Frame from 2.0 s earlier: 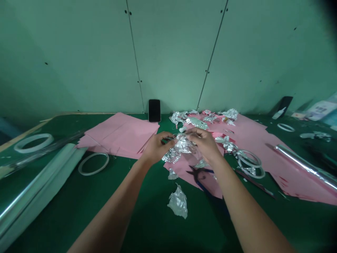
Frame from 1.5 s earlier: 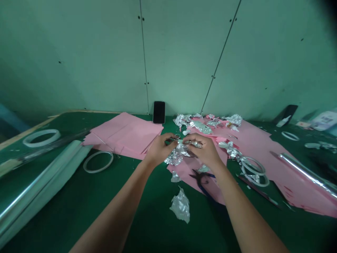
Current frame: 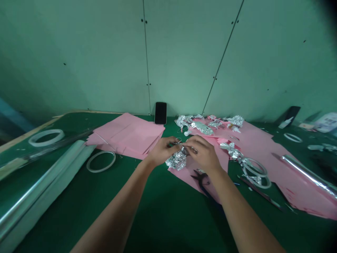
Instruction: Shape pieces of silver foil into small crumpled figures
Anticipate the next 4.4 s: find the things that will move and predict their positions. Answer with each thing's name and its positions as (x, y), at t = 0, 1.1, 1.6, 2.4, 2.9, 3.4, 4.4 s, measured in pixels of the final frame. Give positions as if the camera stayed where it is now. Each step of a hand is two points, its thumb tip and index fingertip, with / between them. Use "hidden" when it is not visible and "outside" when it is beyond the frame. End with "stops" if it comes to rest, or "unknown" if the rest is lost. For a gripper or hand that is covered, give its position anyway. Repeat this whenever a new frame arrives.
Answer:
left hand: (182, 145)/(182, 148) (183, 144)/(181, 150) (182, 144)/(179, 151) (181, 141)/(180, 145) (182, 138)/(178, 146) (181, 136)/(178, 143) (183, 142)/(183, 143)
right hand: (188, 146)/(182, 148) (186, 146)/(183, 145) (187, 148)/(182, 146) (186, 145)/(183, 142) (185, 147)/(184, 139) (184, 142)/(186, 140) (186, 142)/(185, 142)

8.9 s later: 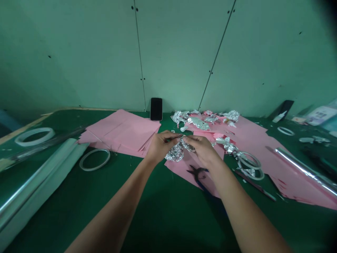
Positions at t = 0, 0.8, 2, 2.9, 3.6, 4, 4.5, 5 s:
crumpled silver foil figure with wire loop: (176, 150) (176, 153) (176, 150) (174, 144) (174, 143) (173, 145) (173, 146) (175, 151)
left hand: (180, 139)/(182, 136) (178, 137)/(177, 142) (177, 137)/(176, 139) (172, 133)/(172, 133) (172, 133)/(172, 133) (172, 131)/(172, 134) (171, 131)/(170, 137) (177, 134)/(173, 142)
right hand: (183, 137)/(183, 139) (179, 141)/(177, 135) (187, 137)/(183, 133) (181, 137)/(183, 140) (181, 135)/(183, 138) (180, 136)/(182, 139) (184, 133)/(186, 130) (180, 140)/(179, 133)

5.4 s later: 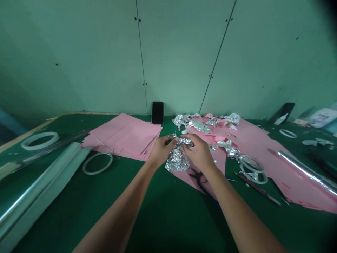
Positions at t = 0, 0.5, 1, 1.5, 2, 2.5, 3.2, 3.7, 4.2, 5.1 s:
left hand: (179, 138)/(174, 146) (180, 138)/(171, 149) (182, 142)/(180, 146) (183, 147)/(184, 147) (181, 141)/(180, 144) (181, 144)/(181, 141) (178, 138)/(180, 135) (184, 147)/(183, 146) (181, 144)/(179, 144) (180, 147)/(180, 145)
right hand: (183, 144)/(179, 137) (186, 144)/(179, 137) (192, 133)/(186, 136) (185, 144)/(185, 147) (184, 144)/(183, 140) (185, 144)/(182, 143) (186, 141)/(183, 140) (185, 141)/(182, 140) (185, 142)/(181, 141) (183, 143)/(179, 143)

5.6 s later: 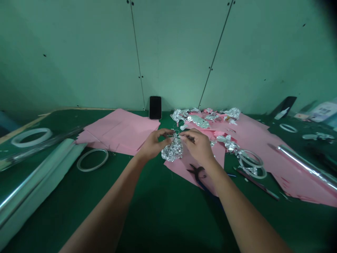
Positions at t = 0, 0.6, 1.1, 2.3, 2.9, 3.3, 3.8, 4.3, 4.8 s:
crumpled silver foil figure with wire loop: (173, 148) (172, 148) (176, 151) (178, 154) (177, 153) (178, 152) (176, 149) stops
left hand: (174, 139)/(176, 134) (177, 138)/(176, 135) (178, 140)/(178, 137) (177, 140)/(178, 134) (176, 139)/(175, 134) (177, 139)/(178, 135) (175, 135)/(173, 134) stops
right hand: (182, 136)/(178, 135) (183, 135)/(179, 134) (181, 136)/(178, 135) (180, 137)/(178, 135) (181, 137)/(178, 136) (182, 140)/(177, 134) (184, 138)/(182, 128) (184, 136)/(183, 136) (181, 138)/(182, 138)

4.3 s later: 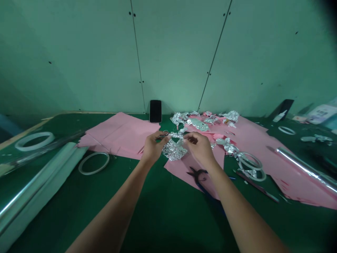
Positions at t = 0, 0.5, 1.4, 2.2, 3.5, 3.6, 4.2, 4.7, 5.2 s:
left hand: (172, 135)/(170, 136) (172, 137)/(171, 136) (176, 141)/(177, 138) (176, 139)/(176, 139) (172, 136)/(173, 137) (172, 136)/(173, 136) (174, 136)/(175, 138) (175, 141)/(177, 136) (167, 137)/(169, 134)

